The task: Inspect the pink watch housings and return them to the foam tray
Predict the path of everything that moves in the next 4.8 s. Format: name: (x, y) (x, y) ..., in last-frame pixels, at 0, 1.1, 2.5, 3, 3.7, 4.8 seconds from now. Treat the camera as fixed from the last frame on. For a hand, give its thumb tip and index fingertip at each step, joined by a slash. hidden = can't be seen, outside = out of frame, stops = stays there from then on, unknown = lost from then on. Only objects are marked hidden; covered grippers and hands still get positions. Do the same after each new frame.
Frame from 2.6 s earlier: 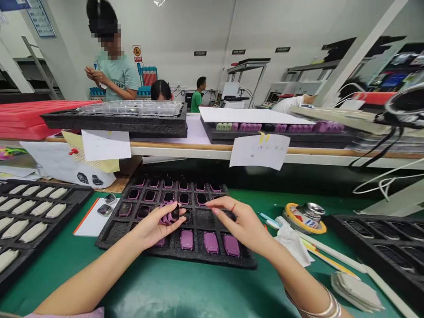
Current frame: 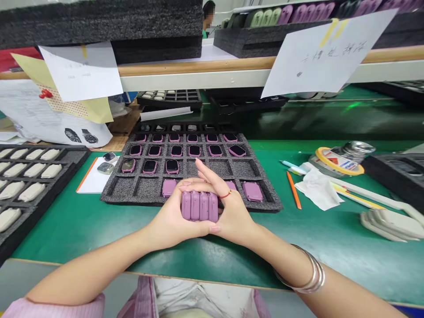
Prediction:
pink watch housing: (204, 206) (206, 212) (210, 208) (211, 209) (208, 213) (201, 216)
pink watch housing: (195, 205) (197, 210) (200, 208) (201, 208) (198, 208) (191, 218)
pink watch housing: (186, 205) (187, 211) (189, 208) (190, 207) (187, 208) (181, 220)
left hand: (219, 226)/(205, 182) (221, 241)/(207, 187) (218, 245)/(195, 165) (221, 237)/(217, 208) (212, 215)/(208, 199) (214, 231)/(210, 198)
right hand: (188, 215)/(189, 167) (188, 222)/(194, 168) (188, 227)/(209, 153) (188, 226)/(210, 155) (191, 222)/(205, 163) (219, 177)/(197, 167)

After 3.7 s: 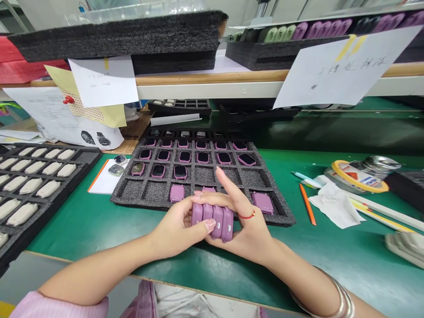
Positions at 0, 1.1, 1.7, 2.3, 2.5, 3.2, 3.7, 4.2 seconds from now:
pink watch housing: (227, 224) (221, 224) (222, 224) (208, 209) (210, 214) (208, 215) (205, 210) (207, 215)
pink watch housing: (217, 222) (211, 224) (213, 218) (197, 211) (196, 215) (193, 215) (191, 213) (192, 217)
pink watch housing: (207, 216) (200, 225) (204, 215) hidden hidden hidden hidden hidden
pink watch housing: (197, 215) (190, 226) (194, 213) hidden hidden hidden hidden hidden
left hand: (221, 224)/(217, 207) (223, 241)/(220, 206) (231, 245)/(215, 188) (203, 200)/(217, 204) (198, 204)/(218, 204) (193, 195)/(214, 199) (198, 198)/(210, 201) (194, 194)/(217, 208)
right hand: (200, 229)/(217, 171) (230, 186)/(207, 173) (197, 226)/(212, 171) (220, 201)/(222, 208) (243, 196)/(249, 191) (248, 208)/(251, 204) (214, 231)/(202, 219) (207, 227)/(208, 199)

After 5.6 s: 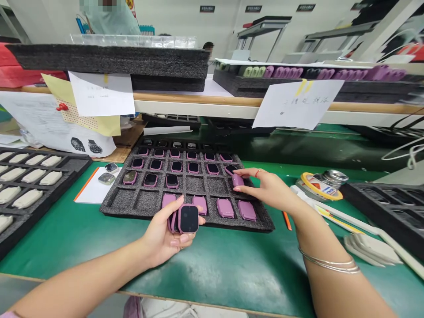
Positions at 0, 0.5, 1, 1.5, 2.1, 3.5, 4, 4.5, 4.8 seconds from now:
pink watch housing: (188, 218) (188, 220) (191, 220) (188, 219) (192, 221) (195, 220) (201, 212) (218, 186) (216, 187)
pink watch housing: (176, 220) (177, 222) (180, 224) (179, 222) (179, 224) (180, 222) (184, 217) (191, 217) (193, 220)
pink watch housing: (170, 221) (172, 223) (175, 226) (174, 225) (174, 225) (175, 226) (176, 221) (179, 222) (179, 226)
left hand: (188, 197)/(199, 211) (185, 196)/(196, 218) (189, 198)/(199, 215) (188, 198)/(196, 216) (191, 199)/(204, 213) (189, 198)/(199, 223) (193, 203)/(199, 215) (190, 195)/(204, 212) (189, 196)/(202, 216)
right hand: (234, 187)/(232, 175) (190, 240)/(193, 226) (192, 231)/(198, 230) (194, 231)/(195, 230) (246, 181)/(249, 183) (192, 236)/(192, 206) (199, 221)/(198, 199) (213, 192)/(211, 181) (193, 235)/(201, 218)

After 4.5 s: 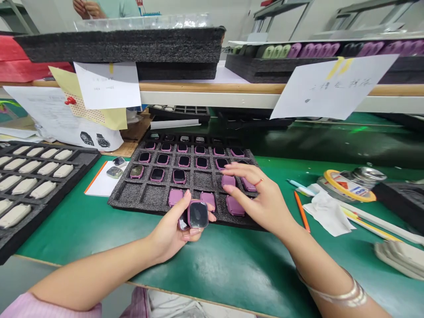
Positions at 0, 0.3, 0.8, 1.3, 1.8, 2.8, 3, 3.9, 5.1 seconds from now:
pink watch housing: (198, 215) (201, 217) (202, 222) (202, 220) (199, 218) (202, 178) stops
pink watch housing: (185, 218) (185, 223) (185, 226) (185, 225) (184, 224) (199, 236) (201, 227) (200, 219) (202, 227)
left hand: (197, 192)/(212, 209) (196, 192)/(210, 213) (200, 196)/(219, 216) (197, 195)/(216, 213) (197, 196)/(207, 221) (210, 202)/(211, 239) (204, 195)/(218, 228) (196, 189)/(216, 214) (202, 200)/(210, 220)
right hand: (222, 188)/(221, 176) (200, 233)/(209, 216) (251, 178)/(249, 183) (231, 217)/(229, 216) (199, 243)/(194, 223) (206, 179)/(203, 168) (210, 197)/(208, 187) (253, 180)/(253, 183) (192, 238)/(195, 203)

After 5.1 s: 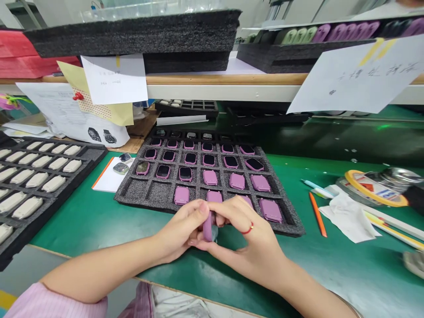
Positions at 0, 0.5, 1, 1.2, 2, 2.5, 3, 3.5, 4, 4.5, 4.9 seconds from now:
pink watch housing: (209, 226) (213, 200) (159, 192) stops
stack of pink watch housings: hidden hidden hidden hidden (250, 161) (245, 154) (217, 202) (217, 216) (222, 222) stops
left hand: (210, 199)/(217, 219) (204, 191)/(210, 214) (210, 281)/(214, 290) (157, 183)/(160, 186) (163, 163)/(162, 165) (170, 182)/(165, 174) (213, 183)/(208, 183) (209, 188)/(233, 206) (214, 195)/(226, 209) (224, 209)/(222, 212) (225, 224)/(227, 212)
right hand: (199, 237)/(203, 202) (209, 206)/(210, 187) (160, 185)/(162, 175) (181, 178)/(179, 170) (244, 164)/(243, 158) (235, 162)/(238, 147) (219, 209)/(227, 181) (200, 226)/(206, 182) (201, 229)/(218, 176) (200, 228)/(217, 177) (204, 228)/(219, 175)

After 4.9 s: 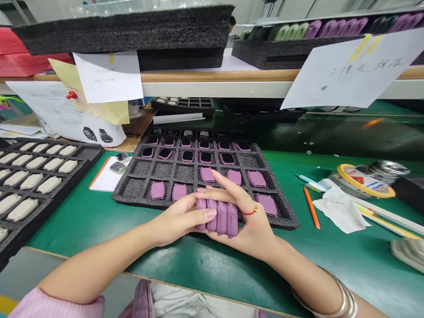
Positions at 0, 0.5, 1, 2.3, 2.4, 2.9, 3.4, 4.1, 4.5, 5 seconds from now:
stack of pink watch housings: (217, 217) (218, 216) (217, 216) (207, 215) (208, 217) (215, 226) (220, 216) (217, 218) (210, 216) (199, 202)
left hand: (221, 219)/(224, 207) (228, 241)/(227, 209) (228, 243)/(226, 210) (232, 237)/(220, 202) (230, 239)/(225, 205) (226, 237)/(235, 212) (236, 244)/(227, 216) (229, 219)/(219, 209) (231, 232)/(218, 204) (224, 210)/(212, 191)
right hand: (202, 224)/(215, 170) (203, 224)/(215, 172) (202, 223)/(213, 174) (193, 259)/(204, 179) (226, 232)/(219, 164) (194, 238)/(203, 174) (200, 231)/(226, 165) (201, 225)/(222, 172) (198, 226)/(216, 174) (201, 246)/(218, 178)

